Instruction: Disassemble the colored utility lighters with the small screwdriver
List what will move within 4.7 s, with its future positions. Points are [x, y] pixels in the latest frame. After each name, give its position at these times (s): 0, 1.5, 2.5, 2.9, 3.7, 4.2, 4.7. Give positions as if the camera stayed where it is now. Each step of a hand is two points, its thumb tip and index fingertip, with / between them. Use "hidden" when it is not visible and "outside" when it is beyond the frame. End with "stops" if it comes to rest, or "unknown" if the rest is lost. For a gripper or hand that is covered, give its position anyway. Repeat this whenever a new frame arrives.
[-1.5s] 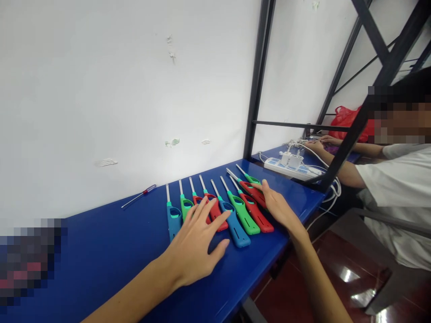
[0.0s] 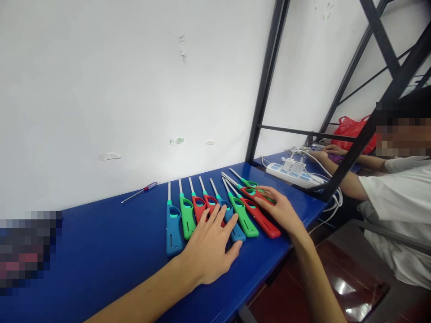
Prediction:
green utility lighter: [249, 186] [269, 185] [144, 275] outside outside outside outside
small screwdriver with purple and red handle: [144, 190] [144, 190] [144, 190] [144, 190] [140, 200] [137, 210] [147, 230]
left hand: [243, 242]/[237, 215] [250, 254]/[248, 215] unknown
right hand: [255, 196]/[255, 189] [287, 188]/[288, 182] [158, 317]/[144, 280] [185, 261]/[176, 247] unknown

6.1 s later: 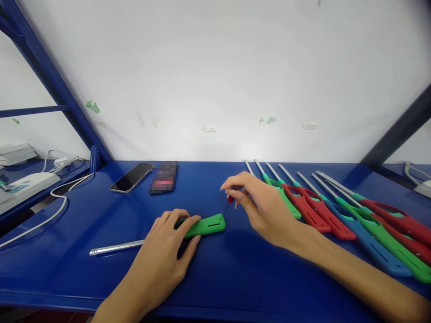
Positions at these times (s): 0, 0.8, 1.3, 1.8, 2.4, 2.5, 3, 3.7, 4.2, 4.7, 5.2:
right hand: [234, 190]/[222, 192] [219, 197]/[207, 181] [218, 196]/[218, 186] [214, 204]/[217, 197] [228, 186]/[220, 179] [222, 194]/[226, 191] [229, 186]/[227, 179] [219, 198]/[226, 196] [228, 189]/[223, 179] [234, 185]/[222, 182] [227, 198]/[214, 187]

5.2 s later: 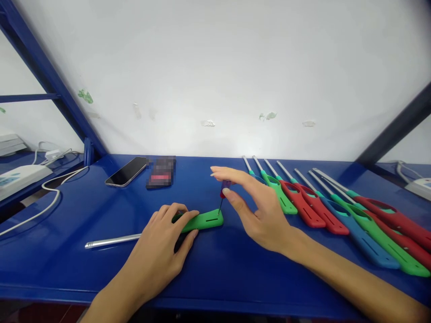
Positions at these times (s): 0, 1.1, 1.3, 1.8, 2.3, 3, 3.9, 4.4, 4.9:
green utility lighter: [191, 223] [191, 222] [192, 222] [192, 222] [192, 222] [193, 223] [194, 231] [190, 231] [186, 230]
small screwdriver with purple and red handle: [224, 192] [228, 188] [228, 187] [233, 190] [246, 185] hidden [230, 210] [226, 216] [227, 203]
tiny silver screw: hidden hidden hidden hidden hidden hidden [207, 222] [189, 214] [142, 213]
left hand: [195, 228]/[200, 214] [195, 228]/[201, 214] [196, 228]/[202, 214] [196, 228]/[201, 215] [197, 228]/[201, 215] [197, 230]/[202, 216] [202, 231]/[203, 228] [181, 216]/[185, 220] [136, 210]/[140, 217]
right hand: [226, 193]/[213, 181] [227, 183]/[222, 170] [223, 189]/[220, 178] [222, 189]/[231, 185] [227, 184]/[225, 184] [217, 212]/[219, 216] [203, 212]/[207, 221] [201, 222]/[202, 221] [210, 209]/[207, 203]

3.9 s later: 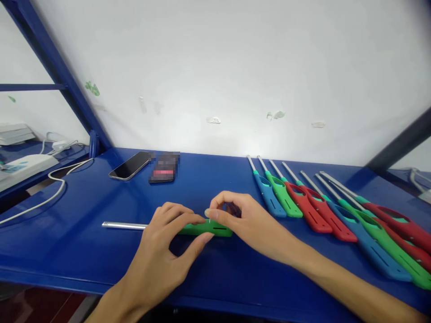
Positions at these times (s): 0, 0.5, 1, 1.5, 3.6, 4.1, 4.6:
green utility lighter: [195, 229] [191, 228] [187, 227] [191, 224] hidden hidden [218, 255]
small screwdriver with purple and red handle: [233, 209] [229, 216] [230, 202] [231, 192] [241, 214] stops
tiny silver screw: [209, 220] [191, 211] [144, 207] stops
left hand: [204, 229]/[205, 226] [183, 212]/[187, 217] [138, 204]/[141, 211] [184, 231]/[192, 217] unknown
right hand: [206, 210]/[209, 219] [203, 219]/[204, 219] [213, 207]/[210, 201] [228, 194]/[219, 187] unknown

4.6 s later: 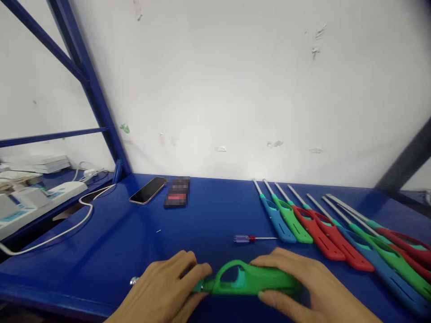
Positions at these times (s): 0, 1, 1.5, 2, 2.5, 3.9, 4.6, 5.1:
green utility lighter: [232, 279] [237, 272] [238, 268] [238, 267] [232, 270] stops
green lighter casing half: hidden [248, 266] [250, 258] [249, 258] [222, 231] [162, 226] [156, 232] [128, 218]
left hand: [207, 289]/[211, 276] [218, 266]/[227, 275] [216, 266]/[225, 272] [219, 266]/[226, 272] [200, 231]/[201, 229] [156, 230]/[142, 234] [145, 237]/[133, 241] [115, 219]/[106, 223]
right hand: [262, 296]/[253, 266] [253, 278]/[246, 266] [276, 262]/[260, 251] [279, 263]/[262, 246] [273, 260]/[262, 237] [269, 264]/[260, 244] stops

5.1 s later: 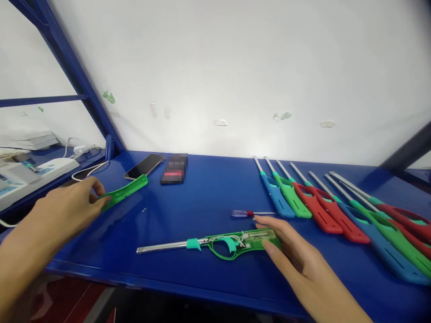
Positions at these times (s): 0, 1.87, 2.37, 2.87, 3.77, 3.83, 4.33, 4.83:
green utility lighter: [226, 242] [225, 244] [229, 244] [227, 244] [229, 241] [229, 240] [231, 242] [235, 235]
green lighter casing half: [120, 194] [131, 199] [129, 202] stops
left hand: [108, 195]/[99, 199] [133, 201]/[132, 201] [198, 252]/[210, 236] [188, 243]/[199, 241] [202, 229]/[206, 230] [203, 230]/[207, 228] [209, 229]/[214, 224] [207, 223]/[215, 225]
right hand: [265, 238]/[256, 219] [264, 239]/[258, 217] [258, 247]/[252, 229] [258, 246]/[251, 231] [255, 242]/[246, 236] [255, 242]/[247, 237] [257, 239]/[254, 240] [255, 247]/[252, 237]

